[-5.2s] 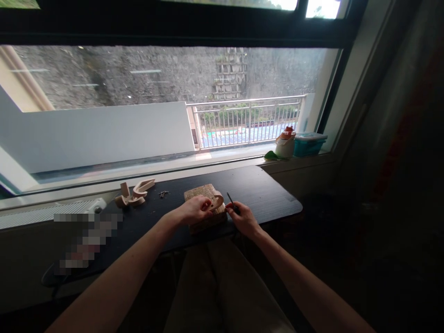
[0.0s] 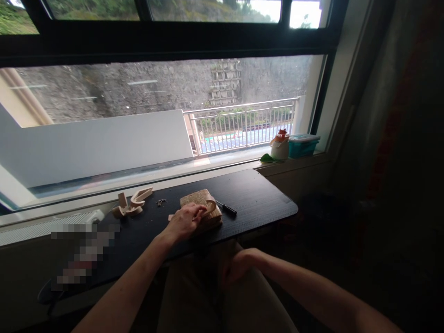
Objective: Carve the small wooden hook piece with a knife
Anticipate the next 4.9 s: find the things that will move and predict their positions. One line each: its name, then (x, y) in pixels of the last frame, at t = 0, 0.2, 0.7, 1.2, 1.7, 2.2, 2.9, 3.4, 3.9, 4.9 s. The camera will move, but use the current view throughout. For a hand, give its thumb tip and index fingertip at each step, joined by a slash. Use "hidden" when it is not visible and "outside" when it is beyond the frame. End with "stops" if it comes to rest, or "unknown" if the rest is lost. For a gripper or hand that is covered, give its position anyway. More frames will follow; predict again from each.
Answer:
curved wooden hook piece: (210, 207) (210, 205) (210, 206) (208, 196) (210, 192) stops
black-handled screwdriver-like tool: (227, 209) (227, 209) (221, 203) (229, 192) (218, 190) stops
left hand: (202, 213)/(207, 210) (202, 216)/(206, 209) (204, 214)/(205, 215) (204, 202)/(203, 206) (207, 196)/(205, 200) (209, 195)/(204, 199) (207, 196)/(205, 198) (209, 195)/(208, 196) (204, 195)/(204, 198) (208, 195)/(208, 197)
right hand: (228, 286)/(227, 283) (229, 251)/(225, 252) (223, 206)/(221, 203) (226, 193)/(226, 192) (210, 194)/(213, 193) (211, 194)/(215, 195) (212, 193)/(219, 195) (212, 193)/(218, 195) (217, 195)/(218, 194) (214, 198)/(215, 195)

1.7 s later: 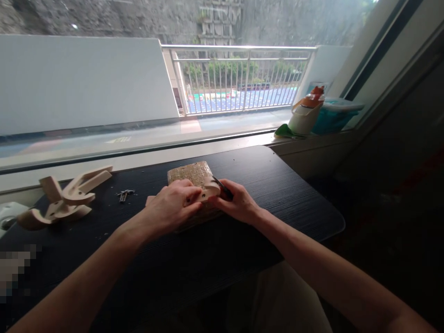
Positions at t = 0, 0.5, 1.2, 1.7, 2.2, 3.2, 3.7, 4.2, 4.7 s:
curved wooden hook piece: (208, 192) (208, 191) (209, 192) (209, 191) (208, 194) (208, 191) (206, 176) (210, 185) (211, 188)
left hand: (204, 202)/(199, 206) (207, 200)/(199, 204) (204, 202)/(199, 201) (208, 201)/(204, 197) (199, 202)/(198, 204) (206, 202)/(204, 201) (211, 195)/(211, 196) (210, 201)/(209, 194) (205, 201)/(210, 200)
right hand: (210, 200)/(214, 193) (211, 199)/(217, 197) (214, 199)/(224, 199) (213, 199)/(224, 199) (221, 201)/(225, 198) (216, 206)/(218, 198) (214, 207)/(212, 193) (222, 200)/(216, 195) (222, 200)/(219, 198)

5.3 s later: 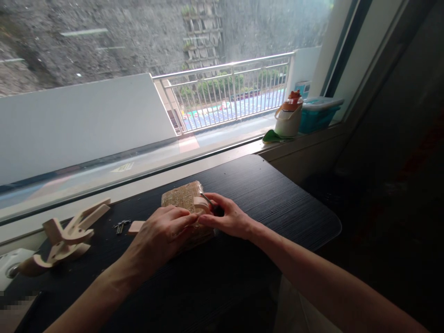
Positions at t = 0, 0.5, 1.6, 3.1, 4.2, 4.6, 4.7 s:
curved wooden hook piece: (199, 206) (198, 210) (199, 211) (195, 217) (196, 221) stops
black-handled screwdriver-like tool: (211, 203) (211, 208) (212, 207) (209, 211) stops
left hand: (194, 226)/(200, 219) (188, 229)/(194, 219) (188, 228)/(197, 219) (187, 231)/(193, 223) (188, 235)/(195, 225) stops
right hand: (200, 220)/(200, 207) (198, 221)/(206, 220) (200, 219)/(206, 218) (199, 221)/(200, 218) (200, 222)/(201, 218) (201, 222)/(203, 220) (201, 222)/(204, 220)

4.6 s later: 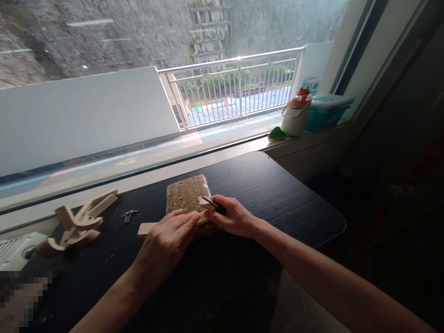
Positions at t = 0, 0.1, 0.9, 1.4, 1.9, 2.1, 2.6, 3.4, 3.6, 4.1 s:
curved wooden hook piece: (203, 215) (203, 215) (204, 215) (203, 216) (203, 221) (204, 224) (204, 225) (203, 223) (206, 226) (205, 218)
black-handled screwdriver-like tool: (215, 205) (215, 205) (216, 206) (206, 196) hidden hidden hidden hidden hidden hidden
left hand: (195, 227)/(201, 217) (196, 227)/(201, 218) (199, 226)/(203, 218) (197, 219)/(202, 216) (197, 218)/(198, 222) (193, 220)/(194, 227) (194, 219)/(195, 224) (193, 219)/(195, 227) (197, 219)/(197, 223) (194, 218)/(197, 221)
right hand: (208, 214)/(209, 212) (208, 213)/(210, 212) (207, 215)/(209, 213) (209, 200)/(199, 199) (203, 208)/(205, 215) (198, 214)/(197, 221) (192, 218)/(183, 220) (196, 212)/(190, 219) unknown

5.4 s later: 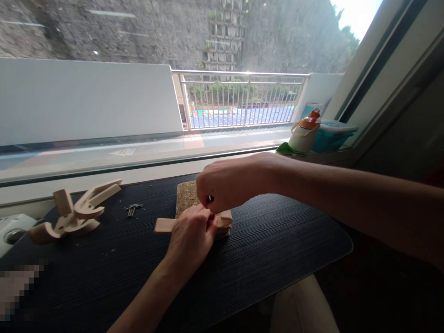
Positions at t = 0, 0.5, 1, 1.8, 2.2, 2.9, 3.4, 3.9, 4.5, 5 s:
black-handled screwdriver-like tool: (210, 200) (214, 205) (216, 204) (218, 205) (220, 203) (213, 197) (212, 200) (211, 203) (212, 208) (214, 213)
right hand: (216, 204)/(222, 210) (219, 210)/(229, 216) (220, 209)/(229, 216) (222, 210)/(229, 215) (223, 209)/(231, 216) (216, 203)/(222, 207) (216, 203)/(208, 208) (219, 200)/(209, 202) (216, 198)/(206, 200) (213, 202)/(207, 204)

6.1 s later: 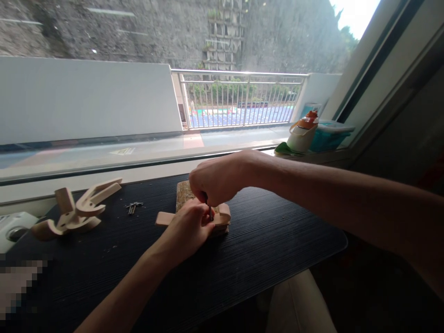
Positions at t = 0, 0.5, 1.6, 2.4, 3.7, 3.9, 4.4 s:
right hand: (215, 198)/(215, 203) (218, 195)/(217, 200) (217, 194)/(205, 197) (208, 193)/(206, 194) (218, 196)/(215, 196) (220, 191)/(214, 194) (221, 195)/(216, 198)

